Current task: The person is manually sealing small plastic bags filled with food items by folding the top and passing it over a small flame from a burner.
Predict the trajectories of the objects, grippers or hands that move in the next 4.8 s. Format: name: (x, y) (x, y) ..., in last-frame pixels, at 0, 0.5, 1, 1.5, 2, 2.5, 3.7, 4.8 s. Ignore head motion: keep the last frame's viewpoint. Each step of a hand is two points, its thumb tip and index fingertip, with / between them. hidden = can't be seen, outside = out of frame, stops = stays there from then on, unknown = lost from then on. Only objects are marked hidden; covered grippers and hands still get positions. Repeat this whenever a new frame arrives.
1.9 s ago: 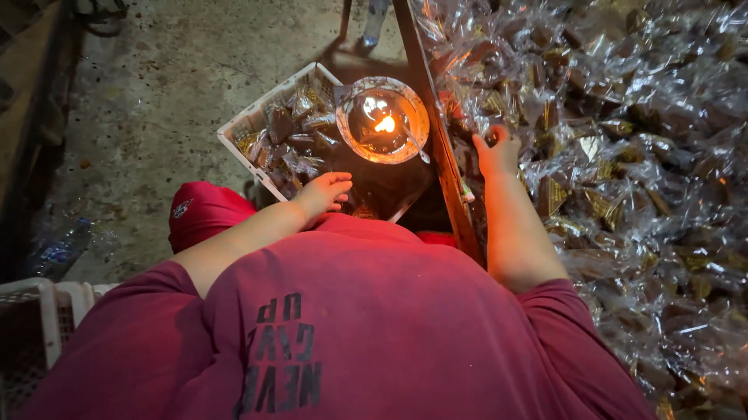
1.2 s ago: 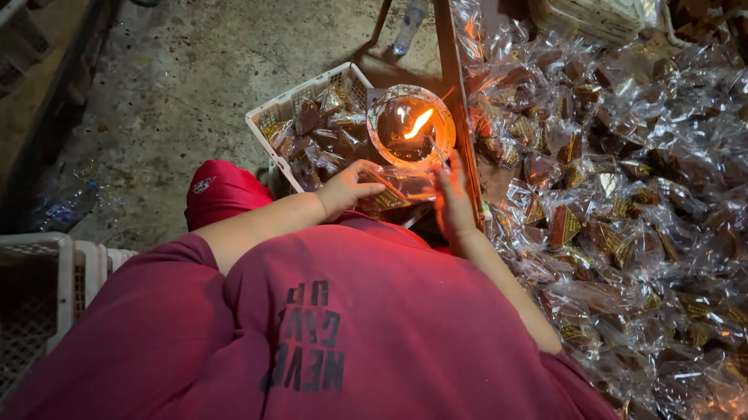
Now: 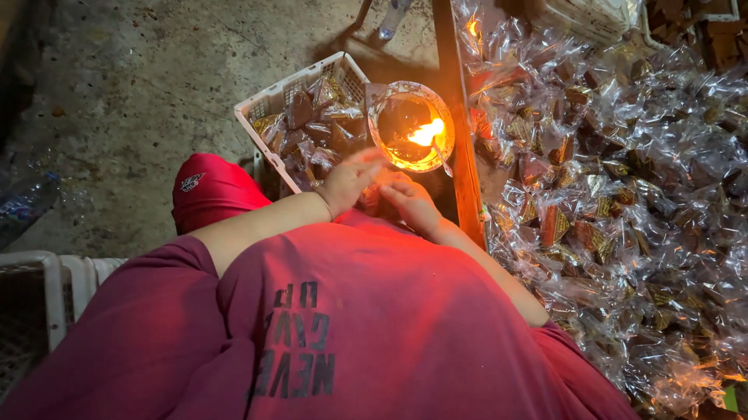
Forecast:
small clear bag of brown food with gold label: (376, 190) (408, 172) (373, 198) hidden hidden hidden hidden hidden
small clear bag of brown food with gold label: hidden hidden hidden (575, 201) (392, 193) (382, 196) (412, 168) hidden
left hand: (380, 164)/(388, 161) (380, 181)/(376, 198) (377, 185)/(375, 170) (377, 184)/(375, 173) (388, 205)/(384, 184) (376, 179)/(373, 181) (370, 165)/(373, 158) (369, 184)/(363, 179)
right hand: (375, 186)/(376, 192) (416, 147)/(410, 158) (413, 186)/(412, 188) (557, 200)/(579, 207) (403, 194)/(410, 191) (408, 194)/(407, 204) (418, 148)/(416, 151) (501, 181)/(521, 174)

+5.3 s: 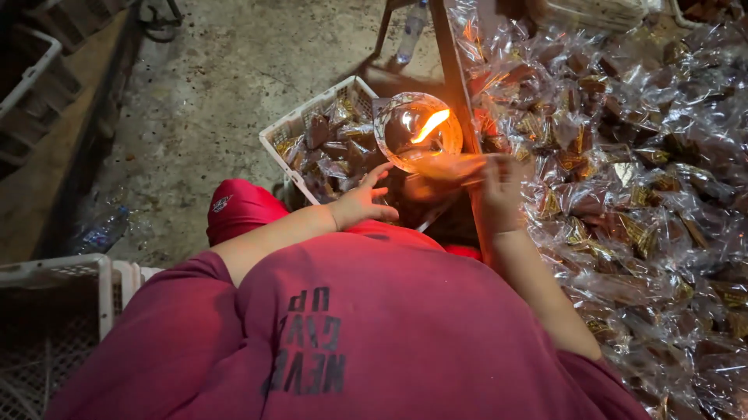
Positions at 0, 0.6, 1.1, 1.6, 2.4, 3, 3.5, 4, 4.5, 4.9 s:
small clear bag of brown food with gold label: (444, 175) (389, 193) (373, 202) (375, 206) (380, 202) (376, 197) (409, 179) (358, 197) hidden hidden
left hand: (401, 220)/(392, 163) (383, 200)/(382, 180) (378, 188)/(383, 188) (373, 190)/(367, 194) (392, 217)/(387, 193) (361, 167)/(367, 152) (375, 193)/(379, 203) (362, 178)/(359, 179) (350, 178)/(350, 171) (362, 183)/(363, 178)
right hand: (488, 158)/(487, 159) (410, 195)/(411, 194) (384, 213)/(378, 199) (387, 203)/(386, 201) (400, 180)/(399, 183) (381, 191)/(382, 194) (402, 150)/(409, 174) (433, 173)/(424, 180) (514, 209)/(527, 204) (530, 205)/(542, 192)

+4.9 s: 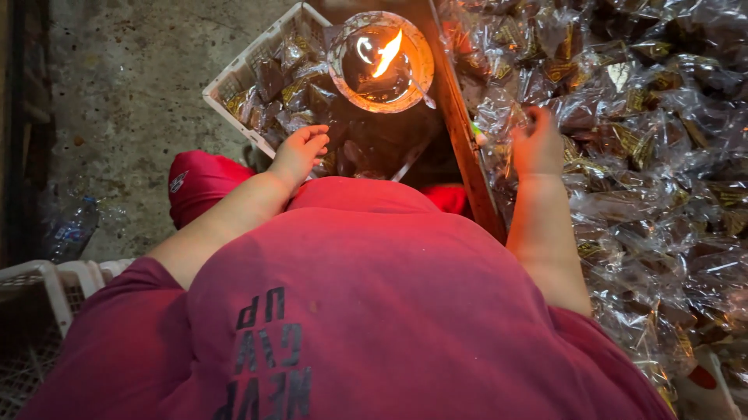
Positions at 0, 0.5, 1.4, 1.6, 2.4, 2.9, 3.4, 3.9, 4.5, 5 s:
small clear bag of brown food with gold label: (514, 121) (397, 150) (375, 145) (388, 153) (393, 143) (369, 160) hidden hidden hidden hidden
small clear bag of brown food with gold label: hidden hidden hidden hidden hidden hidden (507, 105) (386, 137) (380, 146) (390, 113)
left hand: (325, 136)/(326, 130) (411, 153)/(406, 148) (371, 135)/(360, 131) (392, 169)/(386, 133) (415, 157)/(401, 163) (377, 141)/(370, 142) (365, 140)/(362, 130) (377, 143)/(368, 119) (371, 142)/(369, 132) (391, 151)/(361, 99)
right hand: (513, 132)/(526, 115) (373, 146)/(379, 106) (389, 133)/(397, 140) (392, 135)/(396, 145) (400, 124)/(397, 123) (422, 115)/(422, 115) (495, 122)/(513, 99) (412, 126)/(409, 128) (391, 141)/(397, 146) (414, 115)/(424, 129)

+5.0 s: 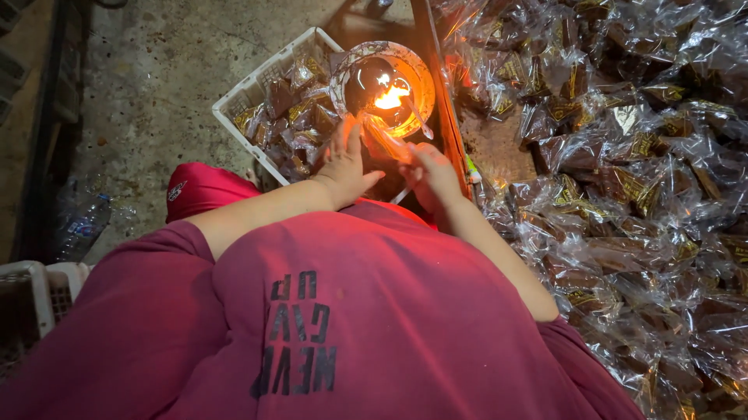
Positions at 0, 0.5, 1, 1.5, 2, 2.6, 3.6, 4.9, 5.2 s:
small clear bag of brown food with gold label: (383, 140) (376, 148) (372, 157) (379, 177) hidden hidden hidden hidden hidden
small clear bag of brown food with gold label: hidden hidden hidden (539, 130) (534, 133) (437, 146) (374, 170) (386, 173) (372, 177)
left hand: (384, 176)/(358, 123) (396, 166)/(387, 168) (388, 150)/(385, 156) (380, 170)/(381, 168) (361, 169)/(354, 159) (372, 180)/(358, 132) (360, 154)/(359, 149) (392, 192)/(393, 176) (381, 171)/(375, 147)
right hand: (407, 143)/(416, 157) (444, 129)/(439, 135) (416, 143)/(412, 137) (379, 174)/(389, 188) (508, 155)/(542, 139) (437, 149)/(449, 130) (389, 156)/(394, 170) (401, 151)/(397, 153) (381, 170)/(388, 182)

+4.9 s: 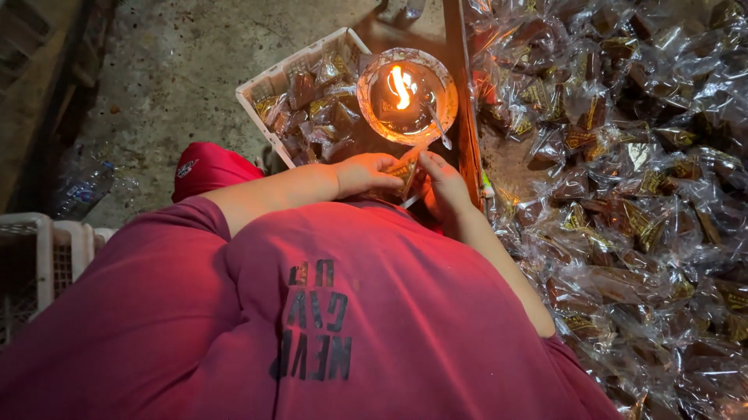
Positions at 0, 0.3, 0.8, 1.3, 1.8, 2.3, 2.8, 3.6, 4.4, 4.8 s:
small clear bag of brown food with gold label: (403, 173) (389, 174) (325, 134) hidden hidden hidden hidden hidden hidden hidden
left hand: (406, 193)/(408, 177) (398, 170)/(394, 146) (333, 140)/(321, 125) (352, 159)/(353, 156) (311, 150)/(308, 152) (282, 154)/(282, 160) (276, 150)/(278, 158) (278, 149)/(282, 159) (279, 150)/(281, 158) (271, 151)/(274, 155)
right hand: (420, 154)/(415, 155) (398, 170)/(402, 183) (441, 140)/(438, 153) (434, 142)/(432, 154) (424, 157)/(430, 162) (477, 200)/(496, 180) (455, 213)/(494, 186) (457, 213)/(496, 187) (478, 190)/(500, 174) (590, 196)/(641, 183)

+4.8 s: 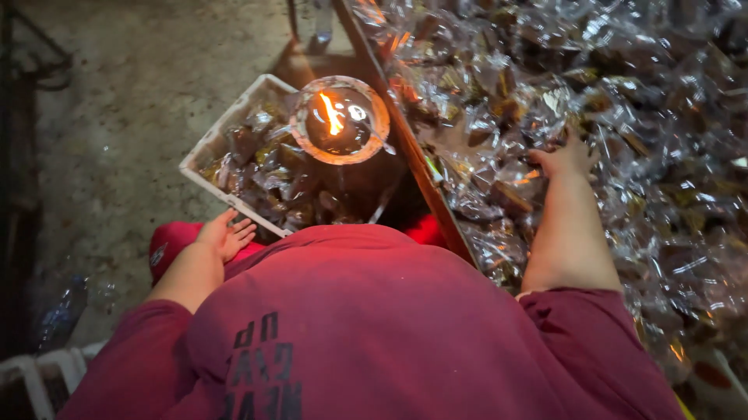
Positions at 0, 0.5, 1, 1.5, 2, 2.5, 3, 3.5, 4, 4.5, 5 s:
small clear bag of brown food with gold label: hidden (559, 124) (335, 182) (344, 182) (333, 179) (350, 189) (343, 193) (340, 154) (361, 174) (339, 209) hidden
left hand: (233, 209)/(237, 212) (221, 171)/(233, 166) (351, 193)/(340, 174) (341, 178)/(330, 167) (336, 187)/(316, 168) (335, 182)/(329, 190) (333, 186)/(327, 170) (350, 153)/(348, 161) (370, 183)/(365, 184) (351, 195)/(332, 175) (304, 179)/(298, 173)
right hand: (529, 151)/(567, 125) (539, 119)/(558, 119) (339, 192)/(346, 182) (382, 141)/(382, 141) (349, 179)/(356, 180) (366, 155)/(378, 119) (352, 177)/(359, 189) (400, 133)/(395, 137) (365, 159)/(365, 160) (350, 185)/(363, 186) (441, 165)/(451, 150)

